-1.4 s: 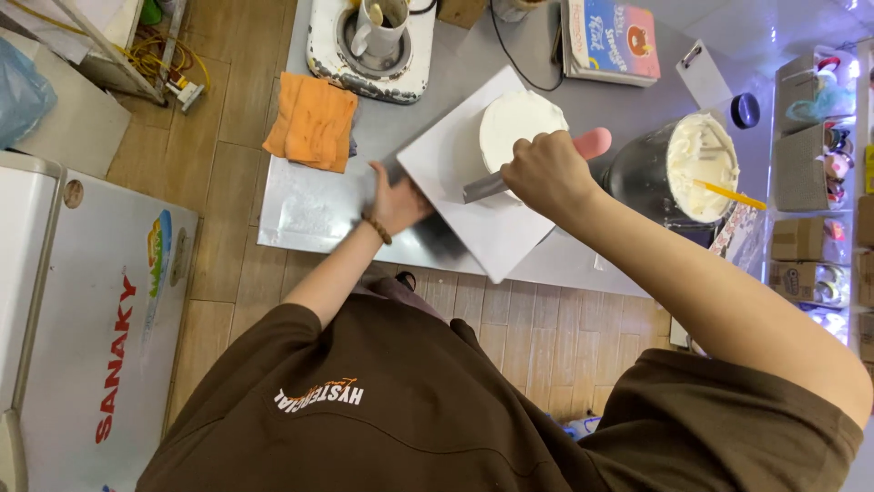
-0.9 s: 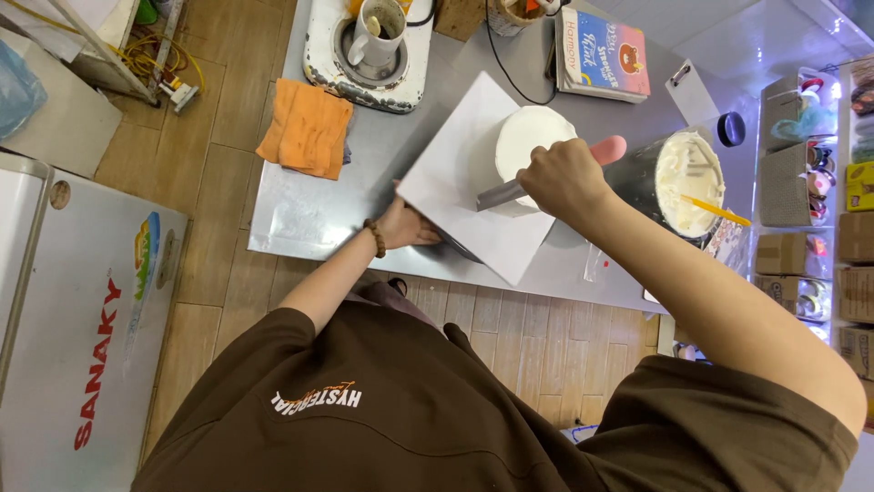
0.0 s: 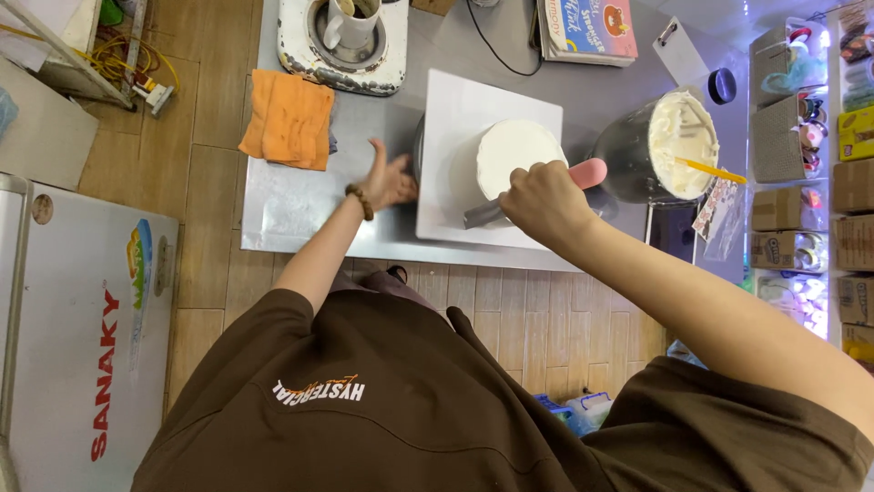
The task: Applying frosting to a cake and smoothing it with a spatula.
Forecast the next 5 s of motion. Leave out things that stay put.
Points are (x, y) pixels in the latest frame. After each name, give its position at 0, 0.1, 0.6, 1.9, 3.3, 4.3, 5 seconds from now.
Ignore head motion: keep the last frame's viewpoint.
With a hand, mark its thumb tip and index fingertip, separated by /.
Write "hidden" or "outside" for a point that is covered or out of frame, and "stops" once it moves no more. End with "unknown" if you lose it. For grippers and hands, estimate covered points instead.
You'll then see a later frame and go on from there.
metal spatula with pink handle: (533, 195) (531, 194) (521, 174) (529, 180) (526, 118) (678, 156) (632, 220)
round white frosted cake: (519, 163) (514, 161) (495, 131) (520, 150) (526, 169) (500, 136) (473, 117)
square white cake board: (492, 161) (492, 161) (478, 155) (481, 154) (496, 150) (487, 155) (462, 149)
left hand: (373, 139)/(417, 164) (355, 130)/(401, 136) (363, 133)/(410, 144) (350, 125)/(412, 146) (391, 165)/(448, 183) (369, 145)/(416, 165) (317, 157)/(378, 169)
right hand: (528, 205)/(532, 203) (525, 203)/(530, 203) (514, 184)/(519, 185) (530, 184)/(535, 185) (525, 124)/(533, 129) (691, 188)/(692, 159) (605, 251)/(624, 236)

